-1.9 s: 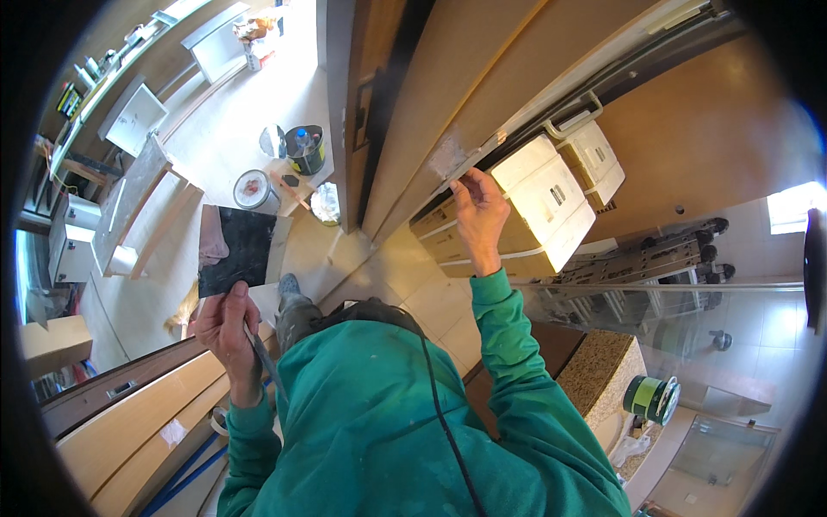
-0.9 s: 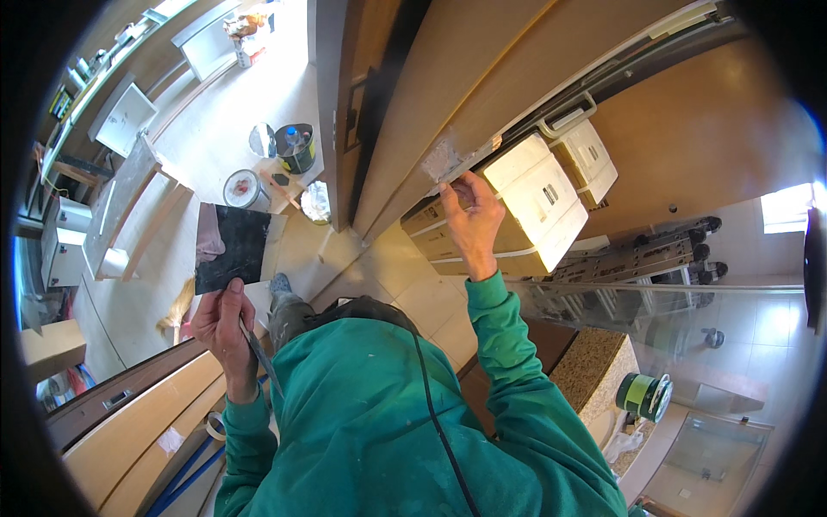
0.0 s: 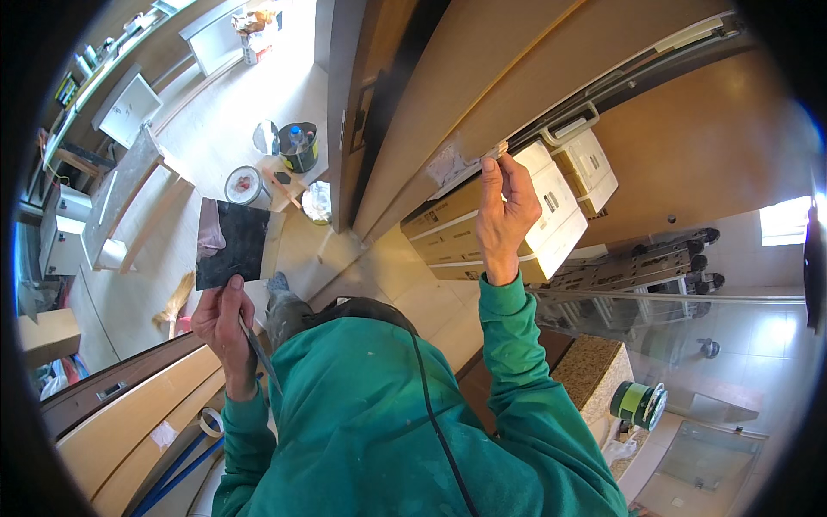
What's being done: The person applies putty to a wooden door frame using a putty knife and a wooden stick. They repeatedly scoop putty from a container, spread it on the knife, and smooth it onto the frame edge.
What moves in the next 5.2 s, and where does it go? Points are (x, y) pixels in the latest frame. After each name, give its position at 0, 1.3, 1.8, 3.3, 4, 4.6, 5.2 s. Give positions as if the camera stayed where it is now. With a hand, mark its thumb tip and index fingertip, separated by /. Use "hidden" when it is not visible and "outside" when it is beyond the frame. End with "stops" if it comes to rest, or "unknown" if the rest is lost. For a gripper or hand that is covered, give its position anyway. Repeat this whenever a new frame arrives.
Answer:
dark steel putty scraper with wooden grip: (234, 244) (231, 250) (234, 244) (249, 225) (241, 236) (244, 232) (396, 225)
wide grey steel putty scraper with wooden grip: (260, 352) (254, 352) (255, 349) (262, 335) (260, 342) (259, 341) (308, 280)
left hand: (229, 277)/(241, 281) (227, 280)/(238, 292) (231, 276)/(240, 283) (243, 258)/(252, 263) (237, 267)/(246, 281) (239, 265)/(249, 276) (359, 240)/(349, 251)
right hand: (487, 161)/(495, 156) (443, 192)/(457, 188) (444, 191)/(457, 187) (465, 178)/(469, 170) (488, 163)/(490, 153) (487, 167)/(487, 155) (440, 276)/(411, 247)

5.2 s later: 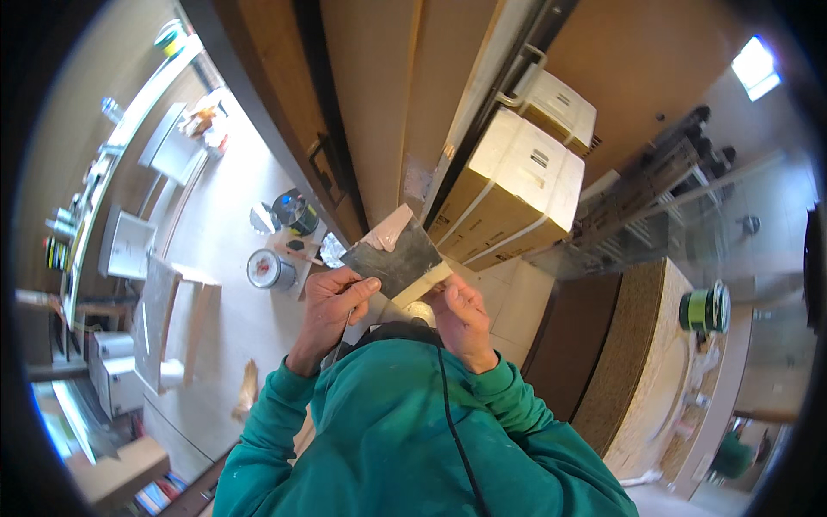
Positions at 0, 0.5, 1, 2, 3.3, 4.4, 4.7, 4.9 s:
dark steel putty scraper with wooden grip: (397, 256) (374, 276) (457, 287) (423, 277) (409, 265) (457, 195) stops
wide grey steel putty scraper with wooden grip: (344, 333) (249, 317) (222, 330) (374, 265) (357, 261) (333, 297) stops
left hand: (372, 283)/(368, 295) (300, 267)/(302, 283) (214, 298)/(214, 306) (364, 250)/(371, 243) (352, 256)/(355, 261) (326, 291)/(332, 284) stops
right hand: (452, 283)/(420, 268) (406, 300)/(396, 284) (491, 297)/(477, 281) (427, 295)/(430, 264) (432, 275)/(421, 264) (470, 200)/(473, 188) (472, 196)/(476, 179) (476, 196)/(479, 179)

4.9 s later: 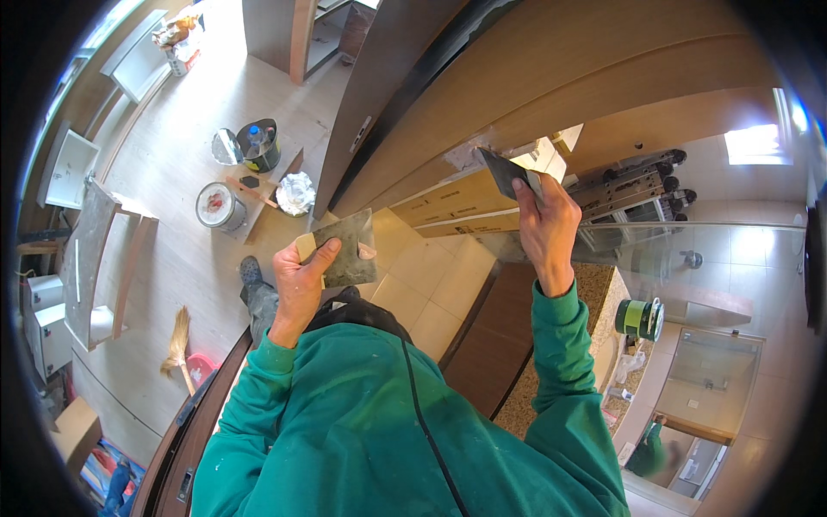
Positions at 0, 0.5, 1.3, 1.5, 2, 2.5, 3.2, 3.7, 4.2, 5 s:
dark steel putty scraper with wooden grip: (509, 174) (493, 182) (509, 172) (514, 172) (524, 172) (507, 246) (476, 280) (493, 213) (488, 169) (502, 165)
wide grey steel putty scraper with wooden grip: (341, 249) (339, 252) (335, 256) (334, 256) (336, 256) (392, 249) (416, 244) (358, 228) (337, 246) (336, 250)
left hand: (335, 242)/(338, 234) (331, 243)/(335, 235) (327, 246)/(331, 239) (327, 246)/(331, 239) (329, 246)/(333, 239) (379, 231)/(386, 220) (403, 219)/(411, 215) (342, 216)/(345, 203) (318, 235)/(323, 220) (318, 240)/(325, 227)
right hand: (522, 183)/(528, 168) (504, 191)/(506, 187) (522, 181)/(525, 164) (525, 178)/(531, 162) (537, 182)/(542, 164) (530, 237)/(521, 225) (481, 269)/(470, 257) (499, 222)/(502, 220) (494, 192)/(497, 177) (511, 192)/(515, 178)

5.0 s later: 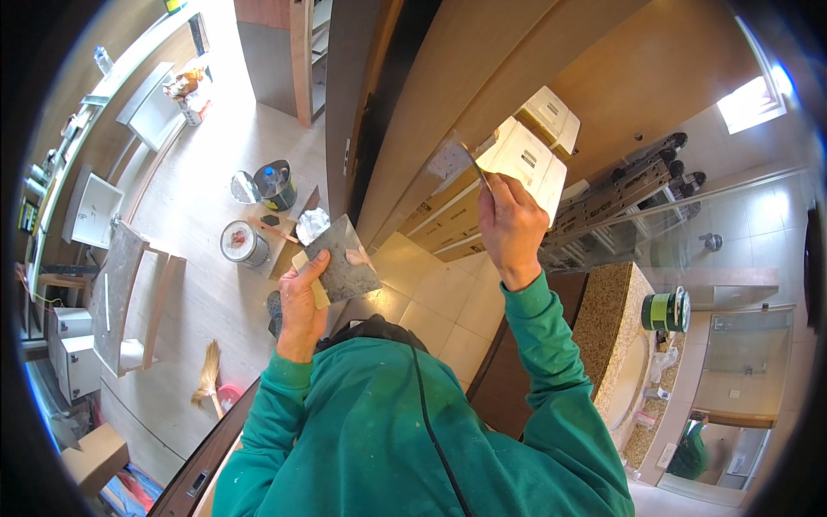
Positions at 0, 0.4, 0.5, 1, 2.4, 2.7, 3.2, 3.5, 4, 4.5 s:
dark steel putty scraper with wooden grip: (476, 165) (474, 259) (459, 272) (490, 228) (459, 265) (445, 249) (435, 236) (447, 208) (470, 187) (475, 191)
wide grey steel putty scraper with wooden grip: (339, 261) (380, 255) (418, 259) (383, 230) (399, 225) (404, 217) (388, 223) (386, 233) (320, 277) (321, 278)
left hand: (321, 253)/(328, 242) (365, 240)/(380, 232) (398, 238)/(413, 232) (363, 213)/(376, 205) (378, 208)/(390, 205) (398, 222)/(398, 235) (389, 234)/(384, 254) (374, 240)/(371, 254) (302, 279)/(303, 275) (304, 282)/(305, 276)
right hand: (489, 188)/(489, 175) (487, 253)/(476, 235) (475, 260)/(451, 245) (496, 228)/(498, 223) (468, 281)/(464, 259) (458, 288)/(445, 254) (450, 272)/(435, 237) (462, 244)/(453, 212) (479, 194)/(475, 180) (484, 194)/(485, 189)

